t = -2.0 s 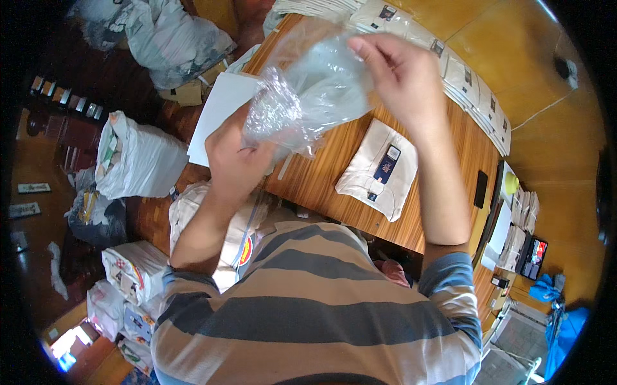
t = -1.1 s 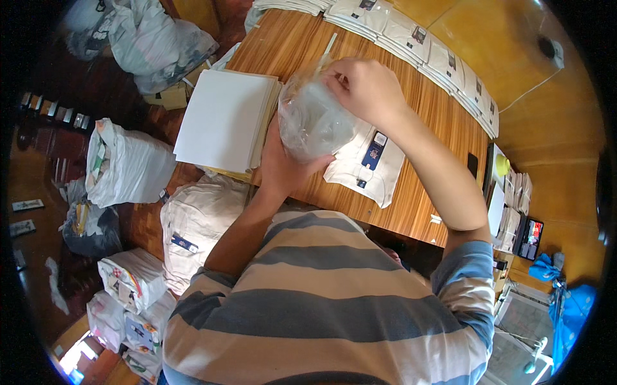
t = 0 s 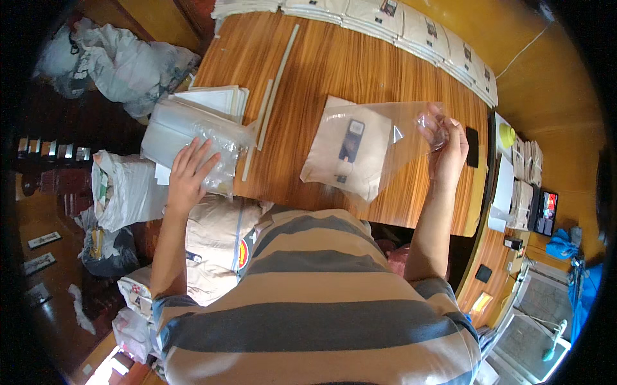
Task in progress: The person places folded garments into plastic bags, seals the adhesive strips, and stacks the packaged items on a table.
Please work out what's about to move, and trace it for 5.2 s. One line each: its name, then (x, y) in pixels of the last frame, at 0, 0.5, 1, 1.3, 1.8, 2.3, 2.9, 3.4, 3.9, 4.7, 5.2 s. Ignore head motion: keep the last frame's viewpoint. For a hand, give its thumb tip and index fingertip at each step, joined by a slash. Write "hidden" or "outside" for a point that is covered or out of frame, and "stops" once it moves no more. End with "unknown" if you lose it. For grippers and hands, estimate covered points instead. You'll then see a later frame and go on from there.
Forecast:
pack of clear plastic bags: (193, 142) (198, 143) (198, 143) (198, 143) (198, 143) (198, 143) (205, 143) (191, 138) (170, 104) (174, 95) (178, 92)
clear plastic bag: (376, 144) (400, 117) (394, 116) (390, 124) (292, 177) (261, 227) hidden hidden hidden hidden hidden
left hand: (200, 178)/(218, 152) (362, 115)/(365, 118) (385, 97)/(385, 88) (404, 149)/(406, 140) (294, 175)/(310, 164) (257, 235)/(253, 240) (233, 203)/(213, 196) (215, 150)/(208, 132) (171, 121)/(148, 119) (178, 119)/(151, 116) (179, 116)/(153, 113)
right hand: (452, 119)/(441, 117) (469, 122)/(458, 106) (451, 137)/(443, 137) (410, 152)/(440, 113) (312, 198)/(304, 181) (268, 142)/(271, 137) (268, 120)/(272, 115) (243, 100)/(247, 95) (142, 57)/(164, 45) (150, 53)/(167, 40) (162, 54)/(170, 53)

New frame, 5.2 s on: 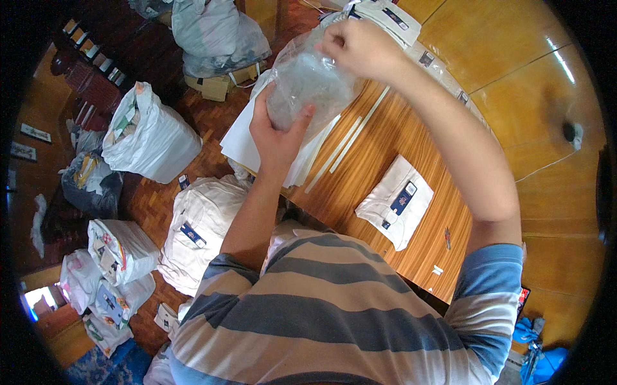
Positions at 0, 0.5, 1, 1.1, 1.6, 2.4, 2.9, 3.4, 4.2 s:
pack of clear plastic bags: (310, 85) (319, 66) (282, 138) stops
clear plastic bag: hidden hidden (460, 142) (458, 151) (455, 170) (413, 147) (409, 157) (397, 169) (398, 175)
left hand: (308, 107)/(275, 86) (294, 98)/(287, 87) (297, 193)/(307, 160) (321, 218)/(326, 169) (426, 153)/(428, 151) (393, 149)/(391, 145) (381, 159)/(374, 160) (368, 182)/(361, 184) (381, 177)/(376, 175)

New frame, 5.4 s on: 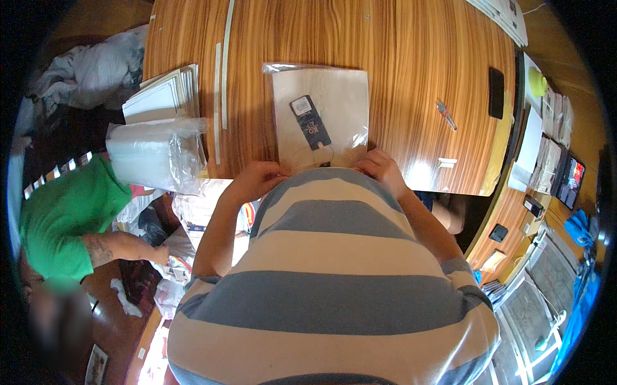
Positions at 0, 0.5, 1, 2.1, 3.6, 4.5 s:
clear plastic bag: (321, 117) (308, 98) (317, 99) (328, 108) (319, 110) (331, 91)
folded cream shirt with navy tag: (321, 119) (310, 101) (316, 104) (327, 112) (321, 116) (336, 92)
left hand: (285, 181)/(287, 173) (344, 157)/(344, 142) (365, 183)/(376, 168) (293, 152)/(295, 131) (363, 117)/(355, 83) (373, 137)/(387, 125)
right hand: (357, 173)/(360, 163) (378, 139)/(381, 136) (342, 132)/(347, 140) (358, 136)/(355, 153) (377, 137)/(375, 138) (395, 143)/(398, 134)

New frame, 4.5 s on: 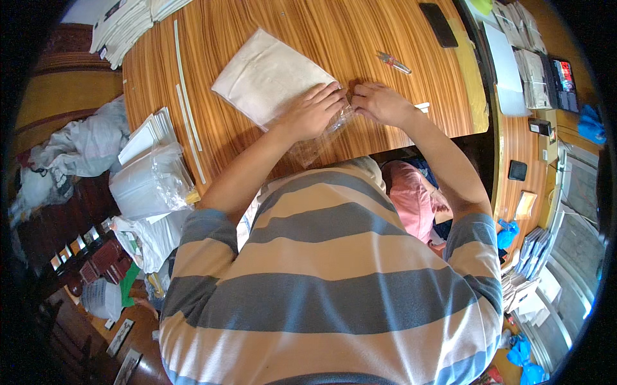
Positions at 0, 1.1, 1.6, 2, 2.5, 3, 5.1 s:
left hand: (333, 114)/(343, 99) (333, 118)/(339, 100) (333, 120)/(350, 100) (334, 117)/(350, 99) (336, 115)/(353, 99) (337, 119)/(354, 101) (245, 106)/(233, 104)
right hand: (359, 112)/(358, 103) (348, 124)/(344, 118) (356, 146)/(351, 138) (343, 152)/(337, 144) (325, 157)/(320, 148) (321, 169)/(314, 161) (324, 73)/(328, 86)

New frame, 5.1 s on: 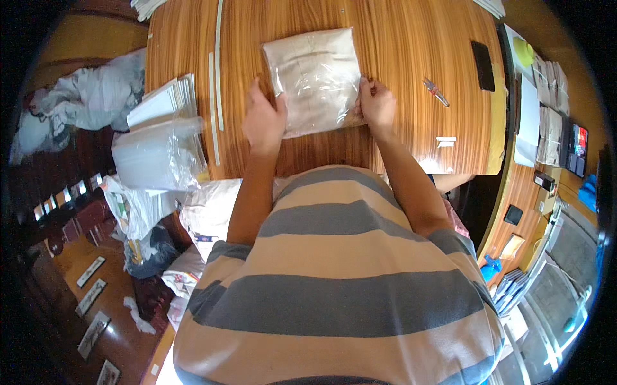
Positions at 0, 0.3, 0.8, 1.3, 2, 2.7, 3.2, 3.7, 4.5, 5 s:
clear plastic bag: (314, 83) (317, 78) (321, 81) (325, 96) (322, 101) (323, 93) (325, 134) (399, 70) outside outside
folded cream shirt with navy tag: (314, 83) (317, 78) (321, 81) (325, 96) (322, 101) (323, 93) (325, 134) (399, 70) outside outside
left hand: (278, 95)/(265, 89) (317, 105)/(309, 77) (317, 109)/(315, 79) (329, 95)/(321, 67) (324, 103)/(318, 82) (323, 100)/(311, 66) (292, 123)/(289, 114) (394, 142)/(419, 134) (374, 103)/(368, 70) (374, 112)/(369, 79)
right hand: (364, 80)/(364, 93) (362, 78)/(366, 81) (347, 63)/(359, 36) (327, 85)/(333, 59) (326, 95)/(333, 71) (321, 84)/(334, 59) (361, 127)/(381, 120) (456, 85)/(437, 74) outside outside

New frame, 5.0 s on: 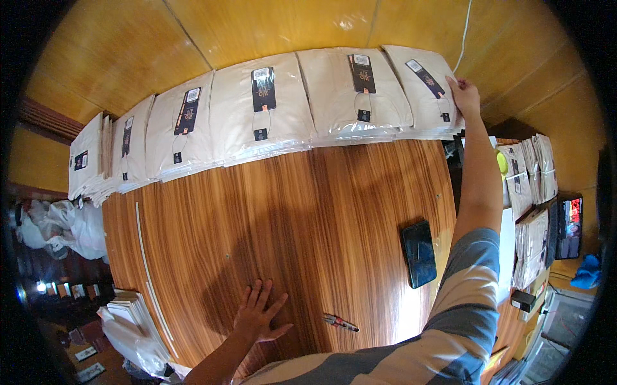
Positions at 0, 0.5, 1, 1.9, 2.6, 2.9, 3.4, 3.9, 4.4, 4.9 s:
folded cream shirt with navy tag: (85, 157) (85, 157) (85, 157) (85, 157) (85, 157) (85, 157) (85, 157) (86, 157) (106, 174) (212, 319)
left hand: (290, 329)/(284, 297) (292, 327)/(286, 296) (293, 327)/(288, 294) (271, 333)/(273, 321) (114, 360)/(110, 351) (88, 285)/(89, 274) (79, 215)/(88, 213) (115, 163)/(120, 153) (112, 178)/(110, 158) (190, 311)/(198, 296)
right hand: (447, 79)/(457, 82) (429, 74)/(444, 73) (401, 78)/(414, 62) (186, 331)/(184, 321) (173, 318)/(178, 312) (179, 290)/(188, 283) (124, 186)/(129, 183) (103, 132)/(114, 128) (139, 155)/(150, 145) (262, 318)/(266, 308)

